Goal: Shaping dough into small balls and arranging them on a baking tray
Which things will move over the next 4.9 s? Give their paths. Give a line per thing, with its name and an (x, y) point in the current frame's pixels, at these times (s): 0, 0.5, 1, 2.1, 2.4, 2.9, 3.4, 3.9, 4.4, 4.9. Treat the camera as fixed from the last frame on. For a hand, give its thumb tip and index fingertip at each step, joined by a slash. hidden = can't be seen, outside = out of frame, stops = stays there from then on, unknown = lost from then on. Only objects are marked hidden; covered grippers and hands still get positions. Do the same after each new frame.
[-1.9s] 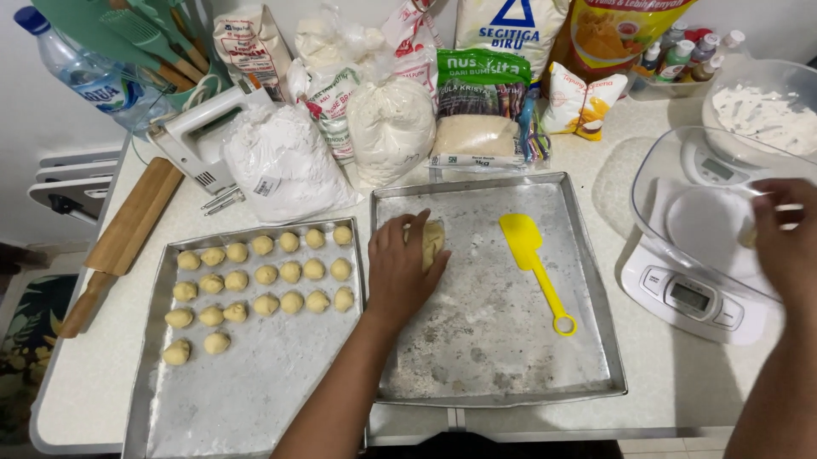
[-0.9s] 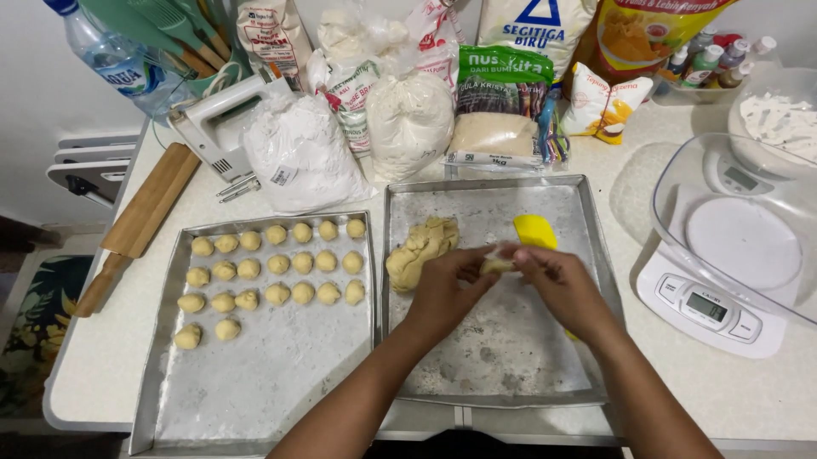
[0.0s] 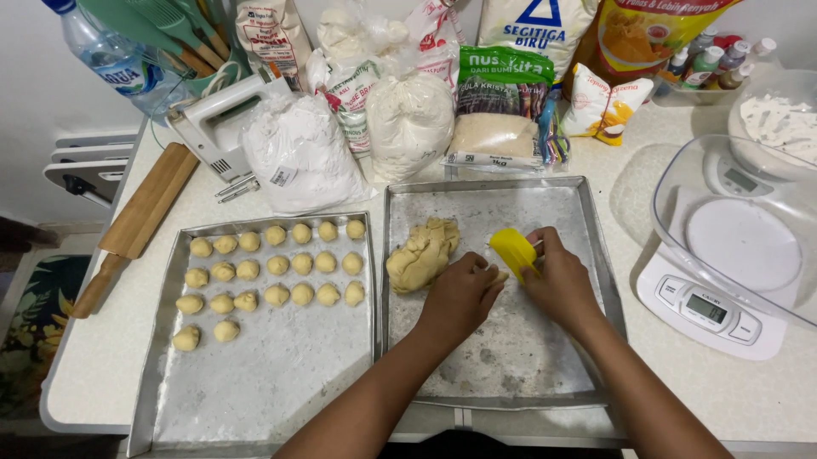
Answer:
yellow spatula: (521, 261) (513, 273) (493, 263) (520, 279) (520, 279) (519, 278) (519, 277) (526, 284) stops
large lump of dough: (421, 254) (421, 254) (421, 254) (447, 242) (447, 240) (446, 239) (445, 238) (446, 240) (447, 238) (421, 255)
small dough ball: (497, 275) (495, 279) hidden (764, 230) (779, 205) (779, 205) (779, 205) (684, 228) (592, 251) (503, 273)
left hand: (502, 285)/(497, 274) (497, 284)/(495, 277) (497, 287)/(493, 282) (458, 252)/(448, 219) (453, 252)/(444, 221) (452, 251)/(445, 221) (452, 251)/(445, 222) (452, 251)/(449, 222) (452, 252)/(449, 222) (511, 285)/(514, 249)
right hand: (523, 274)/(529, 242) (520, 282)/(517, 264) (506, 281)/(498, 265) (792, 219)/(803, 211) (562, 262)/(555, 249) (535, 277)/(527, 270) (534, 277)/(528, 271) (696, 201)/(693, 186) (753, 211)/(775, 206) (514, 273)/(516, 248)

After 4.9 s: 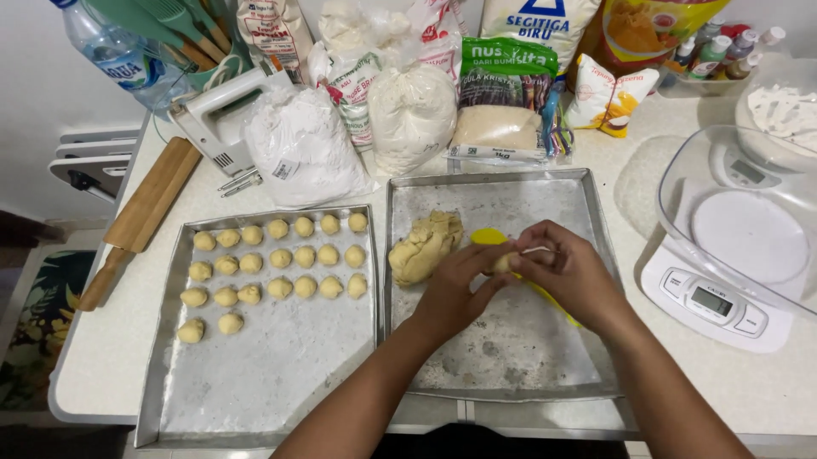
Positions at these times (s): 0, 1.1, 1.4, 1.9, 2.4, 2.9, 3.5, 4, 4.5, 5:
yellow spatula: (531, 283) (525, 271) (516, 275) (490, 266) (514, 276) stops
large lump of dough: (423, 247) (423, 247) (423, 247) (423, 247) (423, 247) (443, 231) stops
small dough ball: (503, 264) (491, 274) (489, 276) (485, 278) (489, 259) (779, 224) (754, 221) stops
left hand: (512, 277)/(515, 241) (492, 280)/(492, 268) (492, 280)/(490, 271) (493, 282)/(486, 275) (499, 269)/(491, 259) (457, 245)/(444, 213) stops
right hand: (515, 265)/(517, 240) (534, 280)/(532, 261) (521, 279)/(523, 273) (502, 281)/(499, 278) (513, 250)/(509, 241) (784, 207)/(787, 215) (531, 269)/(524, 263) (532, 267)/(530, 263) (534, 262)/(531, 261) (529, 267)/(529, 263)

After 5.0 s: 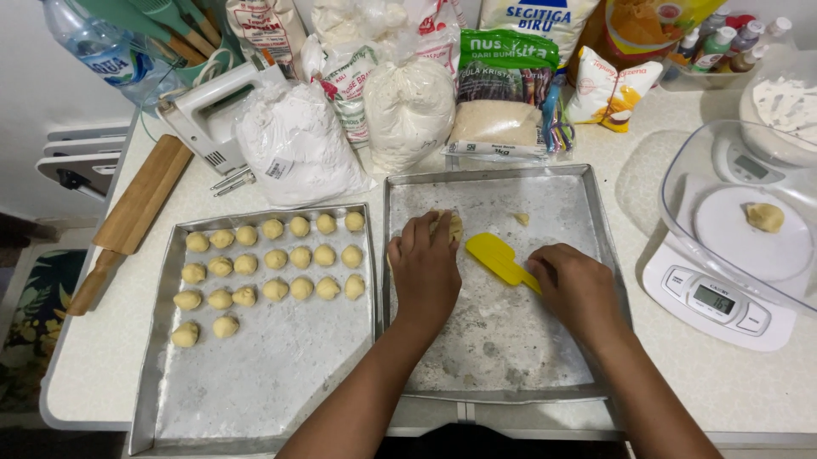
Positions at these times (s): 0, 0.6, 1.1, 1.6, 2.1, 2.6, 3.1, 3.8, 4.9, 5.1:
yellow spatula: (518, 273) (518, 273) (518, 273) (503, 267) (543, 241) (513, 266) (486, 253) (521, 278) stops
large lump of dough: (448, 228) (448, 228) (420, 246) (420, 246) (420, 246) (420, 246) (420, 246) (420, 246) (445, 229) (443, 228)
small dough ball: (763, 217) (763, 217) (752, 177) (474, 255) (485, 267) (488, 269) (516, 260) (561, 244) (766, 234) (766, 234)
left hand: (451, 243)/(447, 215) (453, 245)/(449, 214) (468, 241)/(457, 210) (486, 260)/(483, 238) (489, 273)/(487, 258) (492, 277)/(491, 270) (493, 279)/(489, 271) (512, 276)/(493, 239) (451, 243)/(449, 217) (450, 243)/(449, 217)
right hand: (532, 265)/(531, 261) (779, 161)/(780, 152) (728, 190)/(748, 177) (510, 267)/(517, 245) (546, 256)/(540, 235) (519, 274)/(517, 258) (501, 269)/(492, 260) (575, 257)/(569, 226) (521, 268)/(515, 260) (524, 268)/(517, 260)

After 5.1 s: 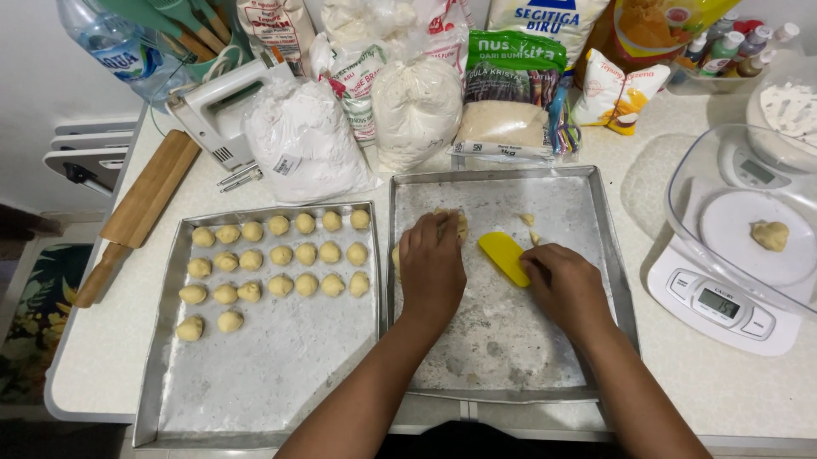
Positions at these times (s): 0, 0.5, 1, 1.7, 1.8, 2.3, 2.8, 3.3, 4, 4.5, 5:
large lump of dough: (448, 226) (452, 226) (452, 228) (450, 226) (453, 226) (453, 229) (421, 241) stops
small dough ball: (768, 235) (766, 235) (579, 249) hidden hidden hidden (534, 209) (496, 217) (503, 235) (495, 229) (485, 233)
left hand: (454, 241)/(454, 215) (456, 240)/(457, 212) (454, 241)/(455, 214) (454, 242)/(453, 214) (453, 241)/(449, 211) (443, 248)/(448, 206) (481, 235)/(484, 207) (484, 228)/(481, 207) (491, 232)/(489, 224) (487, 237)/(481, 208) (477, 237)/(476, 233)
right hand: (528, 267)/(521, 259) (764, 209)/(773, 189) (581, 252)/(575, 248) (528, 229)/(522, 225) (510, 220)/(506, 217) (488, 237)/(475, 225) (526, 223)/(520, 204) (482, 243)/(482, 195) (501, 227)/(495, 219) (498, 242)/(491, 213) (500, 230)/(496, 224)

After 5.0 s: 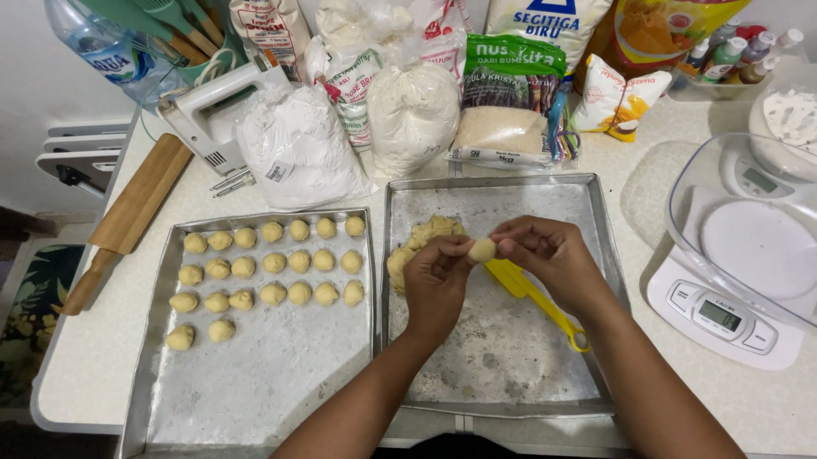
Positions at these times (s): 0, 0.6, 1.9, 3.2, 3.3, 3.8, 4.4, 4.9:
large lump of dough: (414, 249) (414, 249) (414, 249) (414, 249) (414, 249) (414, 249) (414, 249) (436, 253)
small dough ball: (483, 250) (489, 256) (489, 256) (218, 336) (236, 340) (246, 333) (246, 332) (244, 342)
left hand: (475, 251)/(473, 248) (481, 253)/(476, 246) (475, 251)/(471, 254) (246, 340)/(211, 334) (254, 343)/(229, 337) (249, 342)/(233, 329) (243, 349)/(230, 328) (457, 298)/(414, 230)
right hand: (498, 244)/(493, 238) (497, 248)/(502, 234) (488, 268)/(485, 237) (504, 238)/(505, 212) (505, 238)/(504, 214) (510, 231)/(507, 213) (496, 237)/(491, 226) (471, 265)/(435, 220)

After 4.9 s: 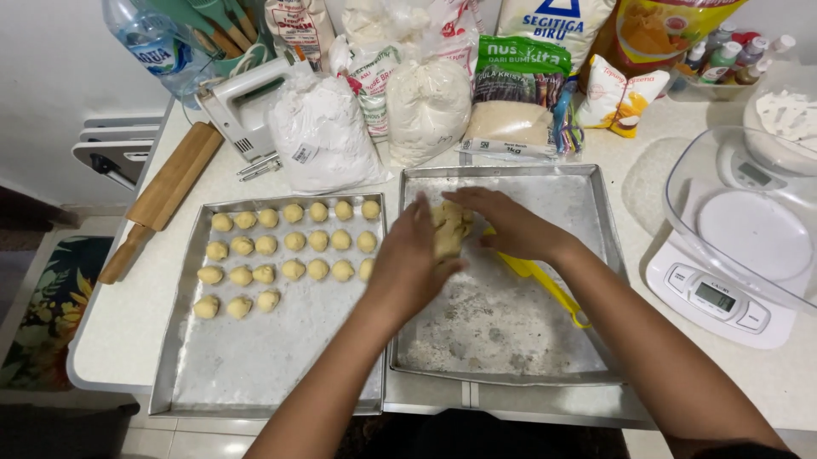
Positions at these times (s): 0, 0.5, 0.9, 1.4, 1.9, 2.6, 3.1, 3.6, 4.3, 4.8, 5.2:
large lump of dough: (446, 229) (449, 229) (447, 219) (492, 265) (515, 270) (515, 268) (498, 295) (511, 278) (505, 328) (494, 299) (498, 323)
left hand: (465, 264)/(427, 203) (452, 261)/(435, 206) (447, 248)/(433, 196) (480, 244)/(518, 235) (534, 299)/(515, 264) (528, 303)/(515, 273) (517, 272)/(531, 302) (529, 281)/(496, 280) (537, 316)/(544, 317) (519, 279)/(526, 283) (531, 289)/(536, 306)
right hand: (479, 236)/(446, 195) (464, 219)/(446, 206) (464, 207)/(449, 188) (504, 181)/(496, 211) (564, 154)/(536, 216) (551, 169)/(530, 226) (548, 221)/(520, 232) (570, 171)/(539, 225) (563, 188)/(541, 242) (542, 180)/(523, 213) (560, 180)/(539, 233)

